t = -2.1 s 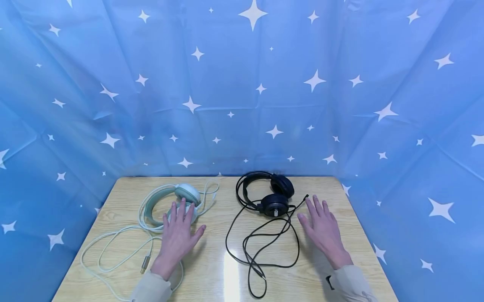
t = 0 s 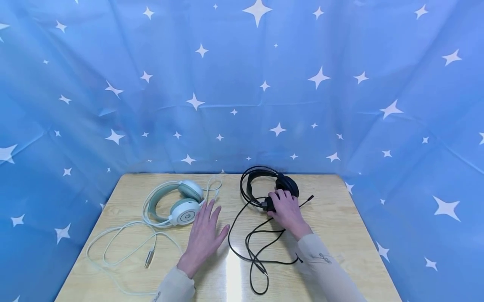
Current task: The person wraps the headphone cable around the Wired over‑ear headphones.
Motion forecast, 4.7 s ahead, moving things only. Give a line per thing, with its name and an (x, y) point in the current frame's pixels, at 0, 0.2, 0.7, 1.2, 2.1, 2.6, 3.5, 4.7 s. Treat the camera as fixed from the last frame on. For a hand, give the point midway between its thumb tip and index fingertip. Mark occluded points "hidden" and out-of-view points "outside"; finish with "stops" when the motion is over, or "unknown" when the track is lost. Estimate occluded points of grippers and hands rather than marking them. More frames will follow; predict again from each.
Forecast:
black wired over-ear headphones: (268, 188) (268, 188) (266, 188) (254, 197) (251, 198) (253, 195) (239, 187) (217, 171)
left hand: (229, 217) (230, 213) (232, 192) (235, 169) (239, 181) (242, 181) (221, 173) (180, 168)
right hand: (274, 204) (275, 206) (273, 210) (261, 220) (257, 223) (260, 220) (284, 220) (299, 209)

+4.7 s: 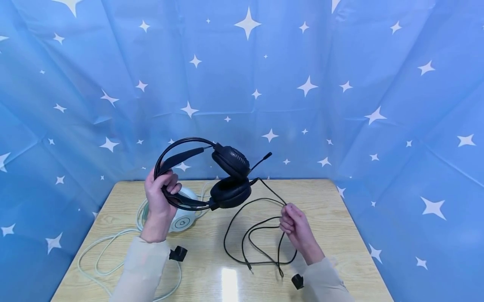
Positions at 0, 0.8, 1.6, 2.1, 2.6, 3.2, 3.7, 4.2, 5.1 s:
black wired over-ear headphones: (211, 175) (199, 176) (222, 206) (225, 214) (224, 232) (208, 206) (203, 191) (198, 180) (224, 200)
left hand: (174, 173) (168, 172) (208, 185) (215, 194) (208, 203) (184, 186) (178, 177) (175, 171) (211, 181)
right hand: (291, 211) (304, 212) (268, 212) (264, 205) (260, 214) (291, 208) (278, 229) (275, 209) (259, 216)

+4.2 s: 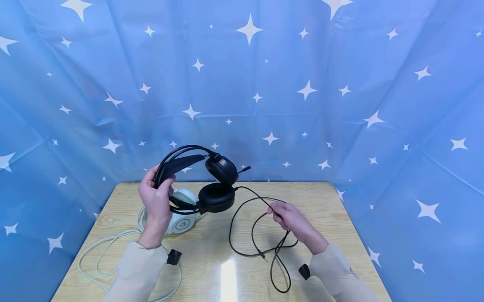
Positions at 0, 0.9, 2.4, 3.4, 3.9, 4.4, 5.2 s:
black wired over-ear headphones: (200, 180) (225, 200) (223, 218) (229, 221) (235, 202) (234, 186) (234, 184)
left hand: (178, 172) (212, 182) (213, 189) (199, 185) (198, 181) (196, 177) (202, 177)
right hand: (275, 210) (260, 217) (262, 205) (263, 206) unknown

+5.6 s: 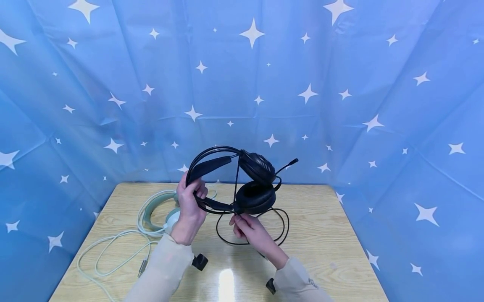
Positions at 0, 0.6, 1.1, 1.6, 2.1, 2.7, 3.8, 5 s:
black wired over-ear headphones: (234, 183) (232, 181) (227, 180) (226, 185) (227, 191) (231, 201) (233, 211) (239, 227)
left hand: (205, 178) (207, 177) (206, 179) (207, 182) (209, 185) (216, 188) (219, 192) (211, 192)
right hand: (239, 223) (240, 233) (252, 231) (268, 221) (279, 218) (277, 205) (277, 196) (269, 192)

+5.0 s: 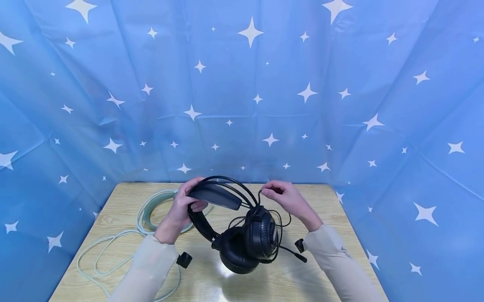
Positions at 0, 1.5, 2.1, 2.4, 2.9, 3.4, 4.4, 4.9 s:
black wired over-ear headphones: (238, 226) (236, 189) (232, 182) (230, 181) (228, 180) (221, 181) (225, 187) (226, 193)
left hand: (210, 192) (198, 178) (195, 178) (195, 178) (195, 178) (199, 179) (208, 183) (211, 183)
right hand: (269, 192) (256, 226) (245, 234) (242, 237) (239, 241) (240, 242) (255, 225) (263, 216)

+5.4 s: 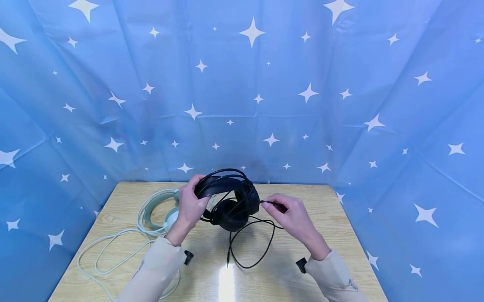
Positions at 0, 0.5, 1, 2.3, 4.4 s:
black wired over-ear headphones: (229, 199) (233, 206) (234, 209) (237, 223) (253, 187)
right hand: (269, 206) (273, 200) (275, 197) (276, 193) (247, 211)

